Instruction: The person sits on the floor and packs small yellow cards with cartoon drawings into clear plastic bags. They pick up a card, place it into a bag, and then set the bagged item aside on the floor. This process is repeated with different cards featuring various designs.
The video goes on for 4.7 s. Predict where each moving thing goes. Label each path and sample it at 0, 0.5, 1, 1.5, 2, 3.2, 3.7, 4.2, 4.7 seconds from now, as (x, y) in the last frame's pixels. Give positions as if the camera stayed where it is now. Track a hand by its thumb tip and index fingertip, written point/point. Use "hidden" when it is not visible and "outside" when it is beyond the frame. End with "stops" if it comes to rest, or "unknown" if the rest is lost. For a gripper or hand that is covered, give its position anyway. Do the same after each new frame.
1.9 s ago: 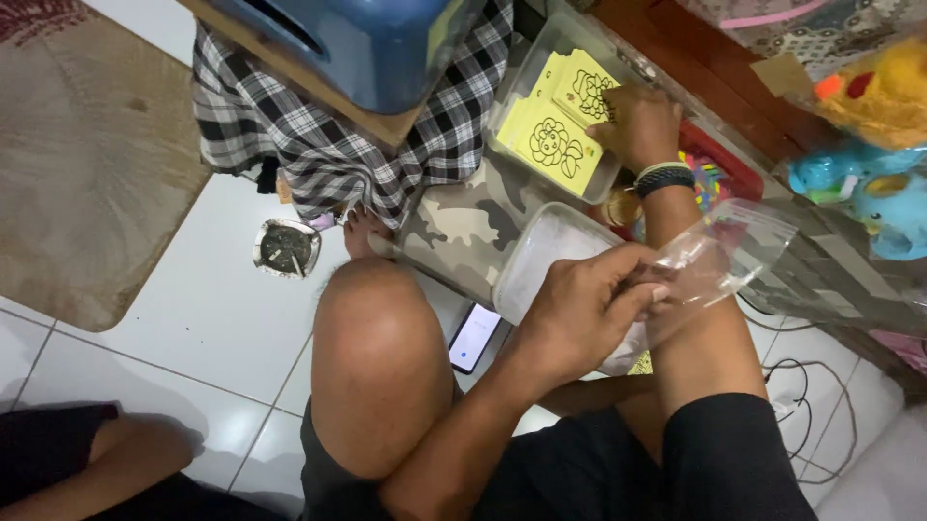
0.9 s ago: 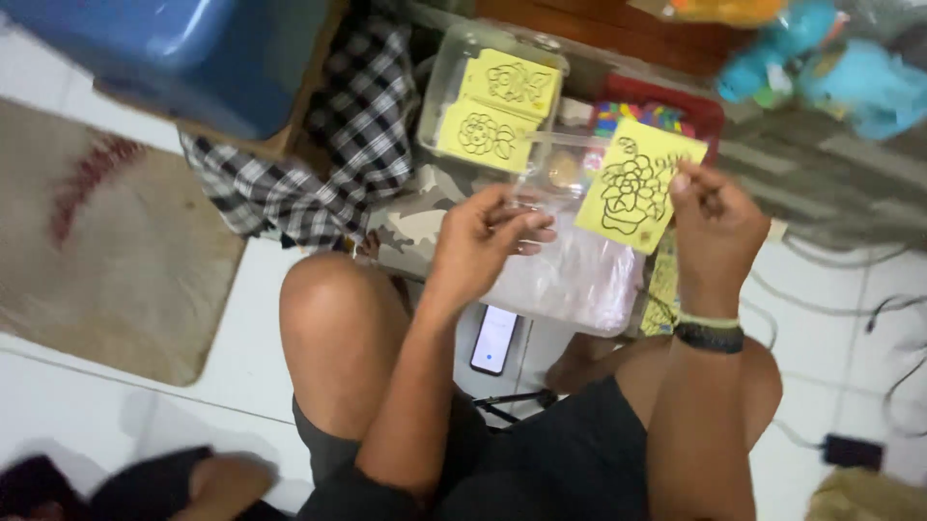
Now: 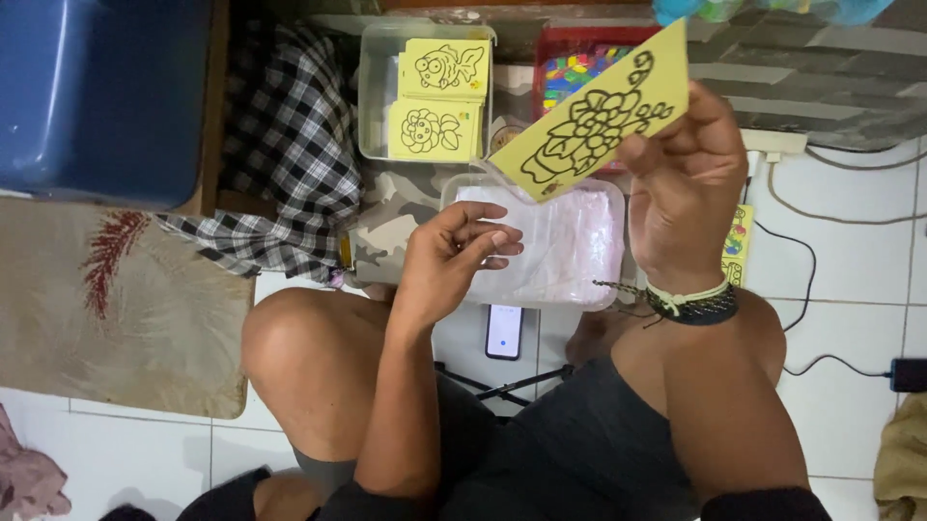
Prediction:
yellow card with flower bouquet drawing: (591, 116) (582, 110) (570, 123) (579, 125) (572, 137) (545, 170) (522, 191) (506, 222) (501, 249)
clear plastic bag: (500, 188) (501, 192) (502, 194) (501, 196) (504, 198) (516, 226) (508, 221) (505, 229) (501, 241)
left hand: (499, 236)/(503, 216) (501, 238)/(507, 218) (504, 248)/(511, 220) (504, 247)/(512, 217) (504, 251)/(512, 217) (498, 241)/(513, 235) (495, 231)/(506, 221) (487, 227)/(494, 227) (494, 231)/(494, 241)
right hand: (630, 146)/(673, 84) (623, 132)/(658, 77) (611, 141)/(640, 83) (621, 136)/(635, 77) (611, 141)/(620, 82) (593, 142)/(593, 115) (579, 163)/(575, 144) (544, 207)/(537, 184) (529, 227)/(521, 199)

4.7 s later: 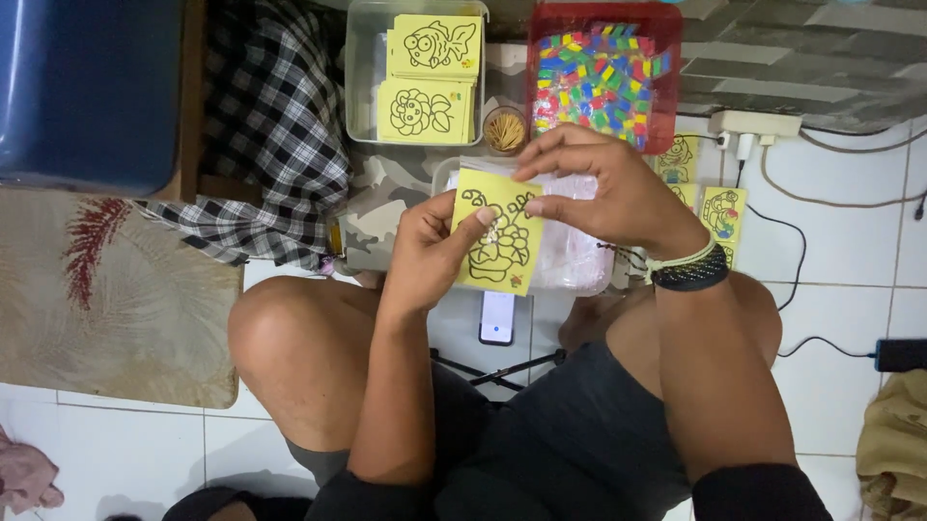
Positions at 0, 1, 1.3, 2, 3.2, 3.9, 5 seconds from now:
yellow card with flower bouquet drawing: (497, 233) (487, 260) (502, 243) (479, 216) (492, 215) (505, 218) (493, 207)
clear plastic bag: (497, 224) (491, 234) (503, 215) (479, 192) (493, 189) (506, 197) (493, 184)
strip of colored sand packets: hidden hidden hidden hidden (553, 113) (523, 166) (507, 194)
left hand: (489, 214)/(489, 225) (480, 208)/(495, 196) (489, 226)/(477, 169) (462, 216)/(460, 192) (477, 212)/(477, 179) (490, 219)/(494, 185) (486, 211)/(487, 174)
right hand: (526, 210)/(517, 181) (515, 220)/(518, 206) (527, 187)/(532, 176) (619, 79)/(612, 71) (590, 113)/(589, 103) (539, 158)/(521, 148) (517, 172)/(517, 167)

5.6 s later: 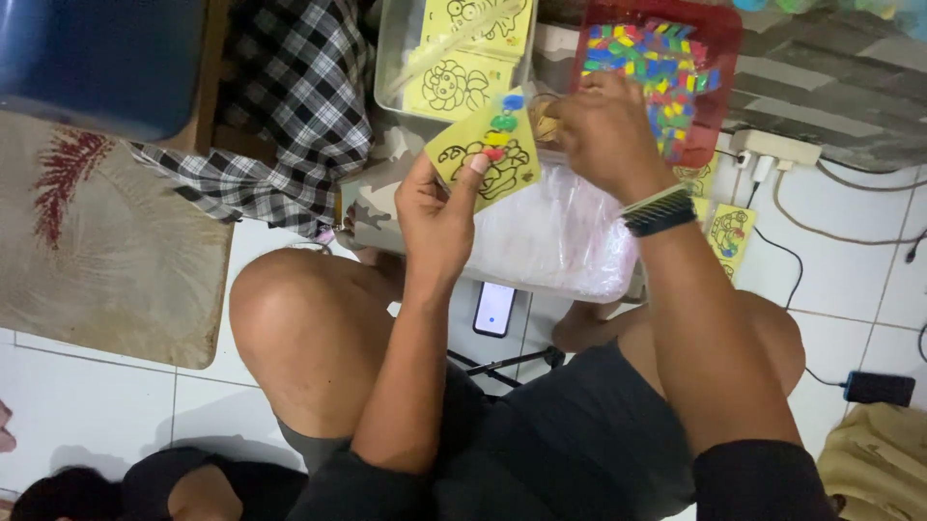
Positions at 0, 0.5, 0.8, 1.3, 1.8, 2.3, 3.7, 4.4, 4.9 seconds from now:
yellow card with flower bouquet drawing: (487, 156) (473, 159) (473, 159) (477, 161) (497, 171) (537, 194) (540, 199) (552, 196) (563, 193)
clear plastic bag: (475, 123) (457, 124) (457, 125) (464, 127) (493, 136) (552, 165) (558, 169) (554, 139) (559, 173)
strip of colored sand packets: (501, 127) (488, 127) (489, 128) (493, 130) (519, 149) (557, 185) (561, 186) (548, 191) (537, 196)
wooden toothpick: hidden hidden hidden hidden (641, 83) (617, 113) hidden hidden hidden
left hand: (479, 164)/(478, 143) (465, 167)/(462, 150) (467, 165)/(464, 149) (470, 168)/(469, 149) (492, 173)/(494, 157) (530, 200)/(532, 187) (532, 195)/(535, 177) (520, 186)/(493, 113) (517, 178)/(507, 135)
right hand: (563, 134)/(551, 115) (555, 134)/(550, 137) (571, 129)/(557, 118) (571, 104)/(574, 102) (681, 92)/(675, 92) (657, 101)/(647, 102) (597, 128)/(609, 94) (606, 150)/(613, 150) (597, 159)/(600, 152)

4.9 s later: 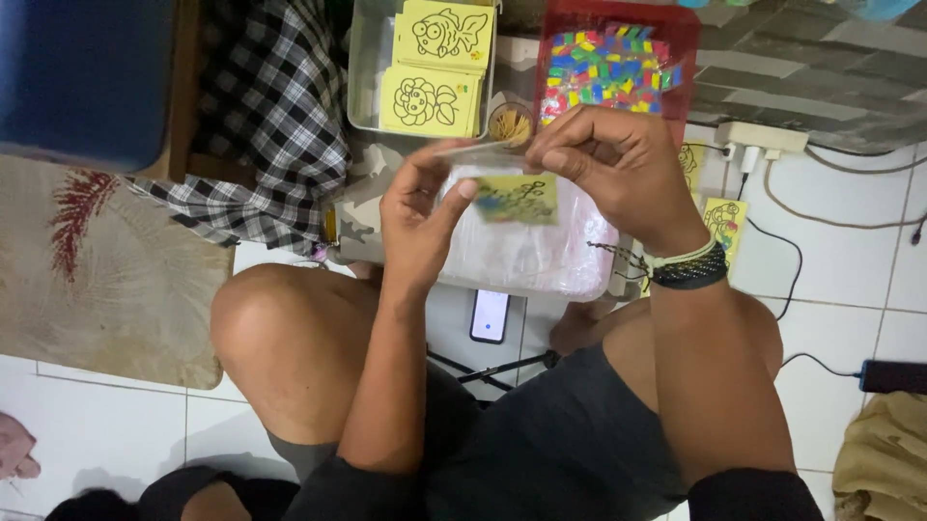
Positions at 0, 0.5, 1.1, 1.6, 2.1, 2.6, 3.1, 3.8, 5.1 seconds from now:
yellow card with flower bouquet drawing: (517, 200) (500, 186) (526, 192) (493, 191) (492, 194) (492, 194) (502, 193) (504, 183) (821, 181)
clear plastic bag: (511, 181) (500, 166) (521, 170) (493, 168) (492, 181) (492, 187) (502, 191) (504, 183) (820, 183)
strip of colored sand packets: (492, 204) (499, 203) (506, 201) (475, 208) (476, 207) (473, 205) (485, 211) (489, 209) (798, 174)
left hand: (475, 188)/(460, 148) (474, 174)/(472, 163) (502, 200)/(491, 146) (462, 178)/(460, 157) (469, 175)/(458, 150) (464, 172)/(457, 161) (471, 181)/(467, 172) (468, 183)/(466, 168) (514, 187)/(504, 162)
right hand: (545, 166)/(546, 159) (531, 167)/(532, 163) (556, 119)/(554, 143) (540, 157)/(551, 69) (540, 158)/(531, 140) (536, 160)/(538, 152) (542, 148)/(542, 149) (543, 152)/(547, 137) unknown

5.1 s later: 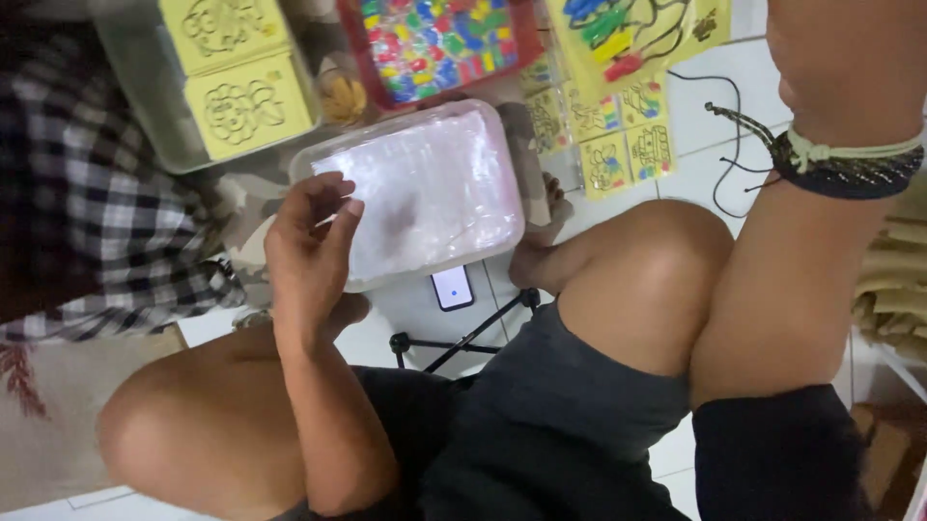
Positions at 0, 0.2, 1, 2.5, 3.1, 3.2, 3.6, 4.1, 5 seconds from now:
yellow card with flower bouquet drawing: (663, 60) (701, 42) (567, 115) (599, 108) stops
clear plastic bag: (663, 62) (701, 45) (567, 115) (599, 108) stops
strip of colored sand packets: (639, 61) (674, 41) (566, 133) (614, 112) stops
clear plastic bag: hidden hidden hidden hidden hidden hidden hidden (384, 168) (398, 185)
left hand: (357, 199)/(338, 175) (402, 214)/(380, 172) (423, 246)/(405, 185) (430, 244)/(402, 186) (426, 230)/(399, 179) (425, 219)/(399, 173) (422, 218)/(411, 203) (389, 197)/(378, 195) (407, 205)/(393, 165)

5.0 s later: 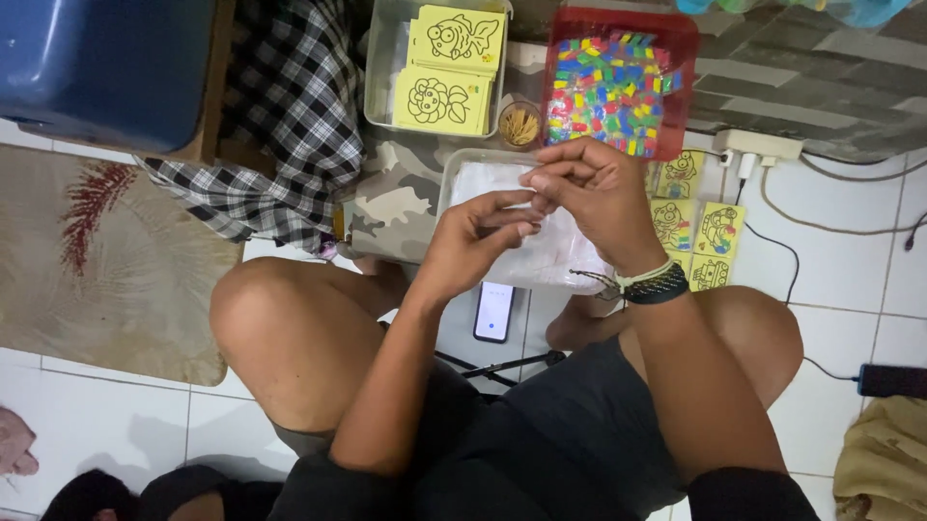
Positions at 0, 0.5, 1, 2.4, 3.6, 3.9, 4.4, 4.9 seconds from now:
clear plastic bag: (533, 214) (522, 206) (517, 200) (530, 207) (492, 197) (485, 201) (487, 178) (421, 158)
yellow card with smiling sunflower drawing: (440, 101) (440, 101) (440, 101) (440, 101) (440, 101) (423, 96) (456, 86) (553, 119)
left hand: (532, 233)/(533, 197) (513, 207)/(508, 194) (511, 207)/(506, 194) (495, 247)/(501, 233) (456, 240)/(459, 224) (454, 236)/(456, 220) (458, 217)/(454, 202) (434, 195)/(384, 140)
right hand: (533, 181)/(542, 154) (543, 199)/(549, 157) (526, 214)/(527, 197) (474, 100)/(470, 84) (433, 120)/(488, 70) (433, 115)/(490, 60) (500, 86)/(525, 84) (606, 83)/(617, 58)

